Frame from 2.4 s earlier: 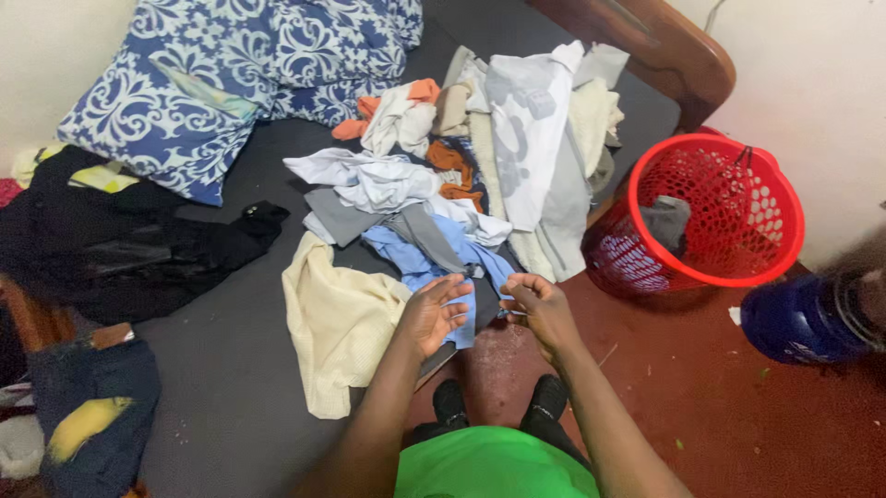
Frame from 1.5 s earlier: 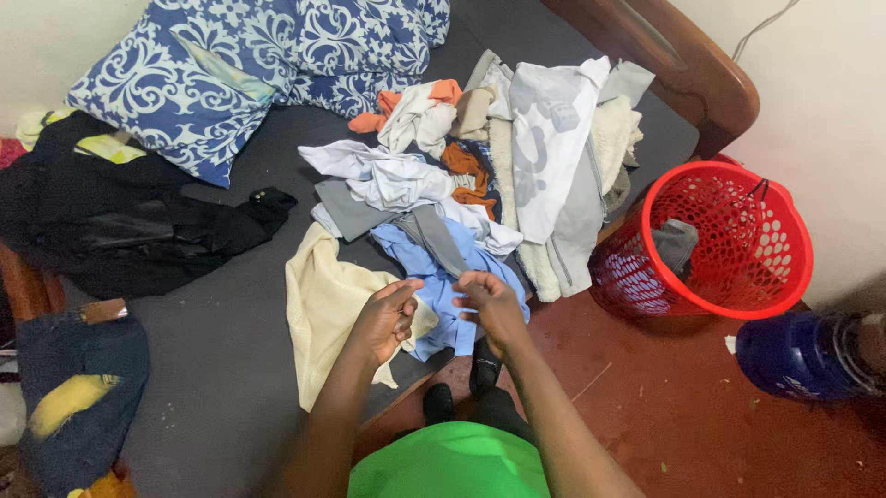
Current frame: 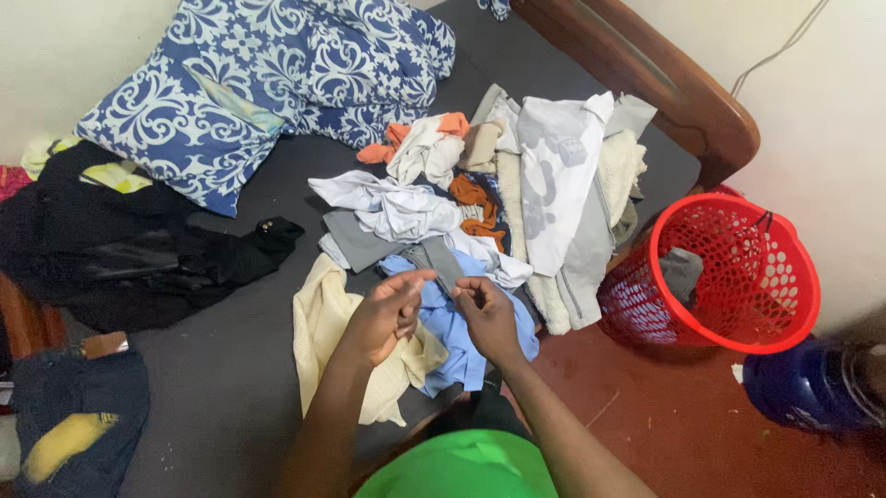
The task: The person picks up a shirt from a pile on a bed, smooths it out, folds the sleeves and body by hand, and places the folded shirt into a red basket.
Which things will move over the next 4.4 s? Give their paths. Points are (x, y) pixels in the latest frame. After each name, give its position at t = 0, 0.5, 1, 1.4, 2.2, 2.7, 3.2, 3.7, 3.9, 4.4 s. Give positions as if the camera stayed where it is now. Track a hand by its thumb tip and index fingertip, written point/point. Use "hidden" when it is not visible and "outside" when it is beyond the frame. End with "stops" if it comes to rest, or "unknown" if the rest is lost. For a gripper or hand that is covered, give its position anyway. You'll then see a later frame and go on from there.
orange and white shirt: (421, 148) (421, 148) (421, 148) (421, 148) (421, 148) (410, 153) (415, 128) (416, 148) (425, 161) (445, 184)
left hand: (415, 284)/(431, 280) (403, 275)/(414, 264) (406, 235)/(417, 232) (403, 202)/(409, 199) (401, 179)/(403, 186) (392, 192)/(393, 201) (398, 180)/(400, 188) (416, 199)/(417, 202) (422, 211)/(425, 215) (472, 227)/(444, 211)
right hand: (456, 293)/(458, 286) (429, 288)/(434, 278) (442, 219)/(446, 216) (453, 194)/(454, 194) (431, 190)/(430, 191) (426, 185)/(424, 188) (425, 184)/(421, 190) (443, 220)/(437, 228) (468, 226)/(461, 236) (526, 253)/(515, 265)

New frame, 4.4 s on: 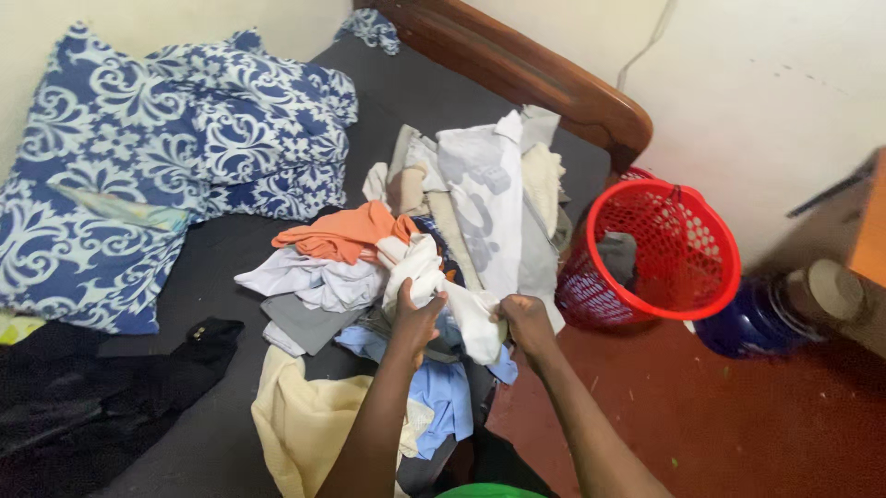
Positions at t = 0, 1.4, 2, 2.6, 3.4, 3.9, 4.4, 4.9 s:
orange and white shirt: (408, 266) (494, 306) (488, 312) (493, 304) (509, 321) (508, 328) (506, 328) (531, 320)
left hand: (444, 296)/(409, 280) (533, 352)/(509, 323) (533, 374)/(529, 353) (472, 300)/(477, 302) (504, 301)/(508, 291) (503, 317)/(500, 321) (431, 313)/(429, 313) (493, 313)/(458, 290)
right hand: (503, 306)/(496, 320) (578, 324)/(566, 320) (534, 340)/(524, 326) (559, 349)/(546, 324) (572, 336)/(566, 328) (532, 344)/(541, 313) (591, 306)/(580, 304) (599, 296)/(593, 302)

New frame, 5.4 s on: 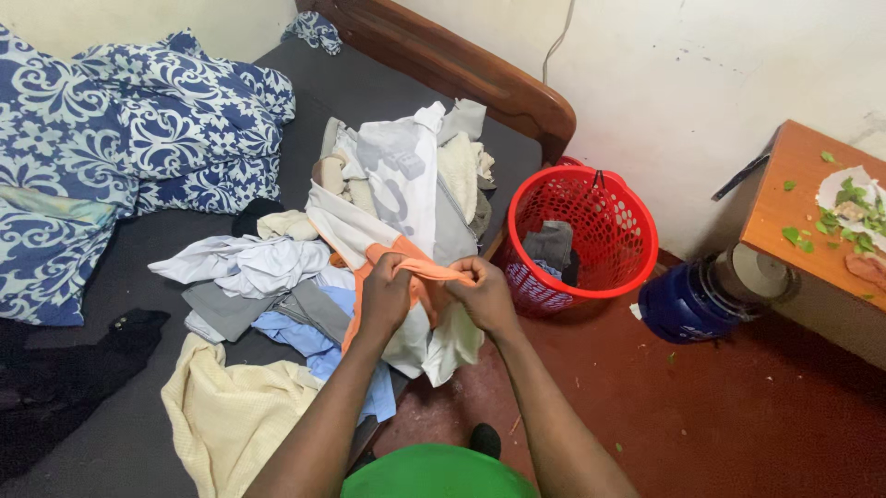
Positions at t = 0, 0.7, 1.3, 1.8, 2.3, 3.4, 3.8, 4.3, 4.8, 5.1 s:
orange and white shirt: (415, 284) (427, 289) (402, 283) (390, 284) (383, 300) (365, 323) (386, 311) (437, 277) (521, 287) (541, 285)
left hand: (406, 266)/(409, 260) (425, 292)/(411, 281) (452, 317)/(436, 291) (393, 319)/(386, 299) (353, 320)/(353, 310) (313, 356)/(321, 353) (321, 330)/(328, 324) (378, 269)/(382, 264) (462, 244)/(467, 241) (480, 245)/(483, 241)
right hand: (449, 283)/(450, 275) (487, 277)/(480, 275) (453, 299)/(445, 293) (406, 315)/(396, 309) (402, 332)/(416, 281) (378, 308)/(379, 314) (431, 269)/(411, 265) (523, 249)/(520, 247) (620, 256)/(618, 255) (636, 248)/(640, 255)

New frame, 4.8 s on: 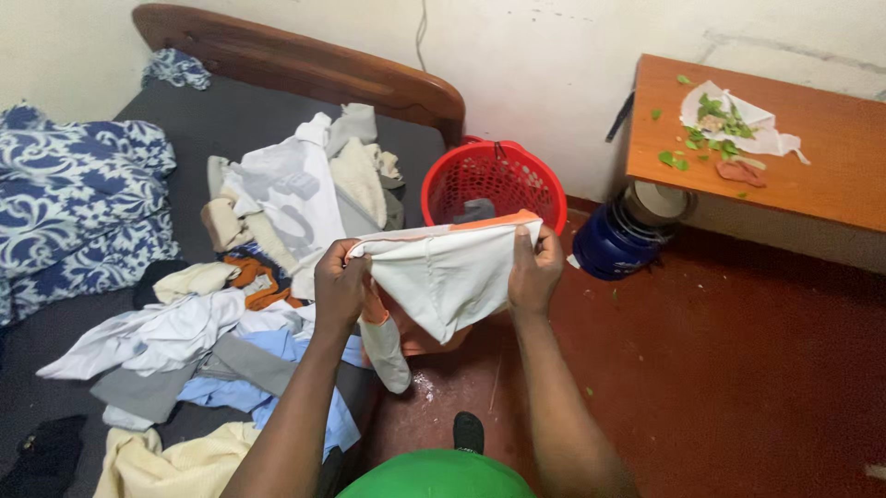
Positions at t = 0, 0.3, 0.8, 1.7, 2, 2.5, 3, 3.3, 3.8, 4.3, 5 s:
orange and white shirt: (436, 284) (453, 277) (421, 300) (438, 315) (458, 326) (471, 350) (462, 332) (450, 324) (446, 322) (452, 328) (455, 326)
left hand: (365, 257)/(370, 252) (385, 253)/(389, 247) (338, 257)/(344, 255) (364, 282)/(364, 286) (391, 291)/(391, 299) (434, 309)/(433, 317) (449, 304)/(448, 305) (439, 288)/(439, 290) (435, 285)/(440, 279) (454, 300)/(449, 278) (440, 292)/(433, 279)
right hand: (521, 227)/(520, 227) (529, 219)/(536, 223) (485, 238)/(492, 237) (502, 253)/(509, 258) (506, 266)/(509, 265) (486, 299)/(483, 295) (459, 301)/(457, 297) (448, 292)/(442, 286) (448, 295)/(445, 275) (450, 299)/(449, 278) (447, 299)/(439, 291)

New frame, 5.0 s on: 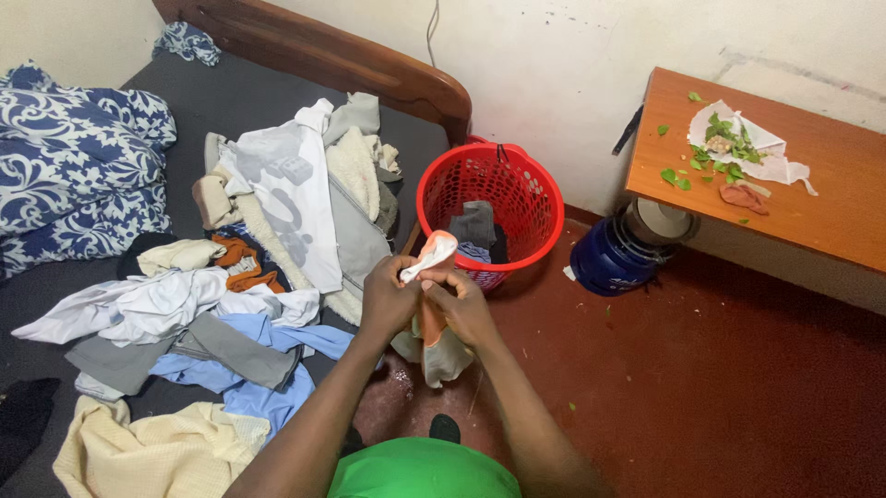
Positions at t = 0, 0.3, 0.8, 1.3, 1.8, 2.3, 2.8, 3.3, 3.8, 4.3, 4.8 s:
orange and white shirt: (433, 315) (419, 321) (392, 331) (416, 326) (410, 317) (423, 321) (416, 303) (416, 287) (414, 296) (403, 299) (403, 311)
left hand: (420, 280)/(416, 266) (391, 278)/(396, 272) (375, 282)/(380, 276) (369, 275)/(375, 273) (370, 268)/(375, 262) (381, 269)/(382, 263) (391, 263)/(391, 257) (404, 257)/(400, 248) (403, 257)/(397, 247) (393, 261)/(390, 250) (385, 252)/(383, 246)
right hand: (427, 287)/(421, 280) (460, 286)/(462, 259) (437, 300)/(433, 292) (429, 304)/(431, 284) (427, 289)/(427, 279) (443, 266)/(441, 265) (455, 269)/(468, 264) (408, 298)/(416, 291) (430, 286)/(434, 282) (403, 305)/(414, 293) (424, 308)/(424, 297)

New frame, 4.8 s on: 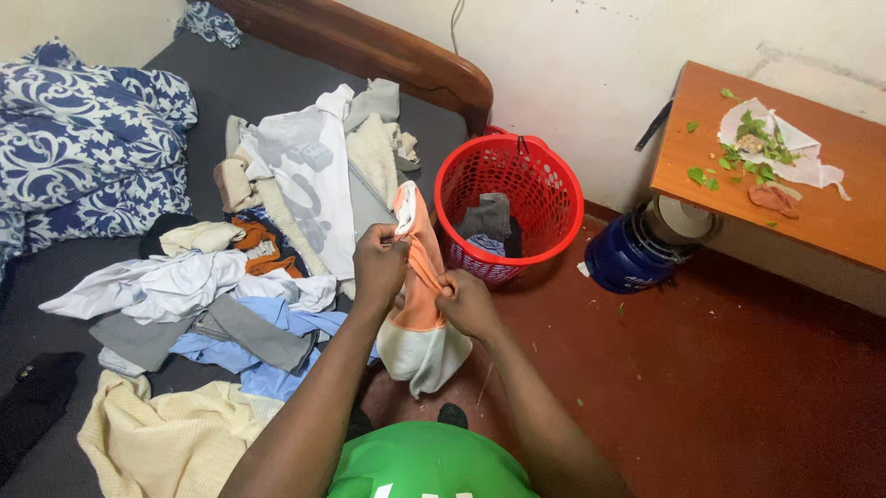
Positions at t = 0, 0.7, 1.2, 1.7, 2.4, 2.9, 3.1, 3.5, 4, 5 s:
orange and white shirt: (421, 297) (418, 282) (412, 277) (409, 276) (406, 279) (421, 277) (427, 273) (443, 291) (457, 299) (458, 318)
left hand: (406, 239)/(403, 232) (409, 239)/(408, 229) (402, 241)/(402, 230) (394, 237)/(391, 229) (363, 228)/(359, 223) (353, 236)/(348, 232) (353, 242)/(342, 235) (381, 276)/(387, 271) (419, 319)/(406, 328) (470, 286)/(454, 275)
right hand: (441, 296)/(441, 285) (444, 293)/(445, 289) (423, 322)/(423, 295) (404, 327)/(420, 289) (435, 303)/(441, 296) (468, 270)/(476, 272) (478, 260)/(483, 259) (490, 247)/(496, 244) (495, 247)/(498, 247) (470, 248)/(475, 253)

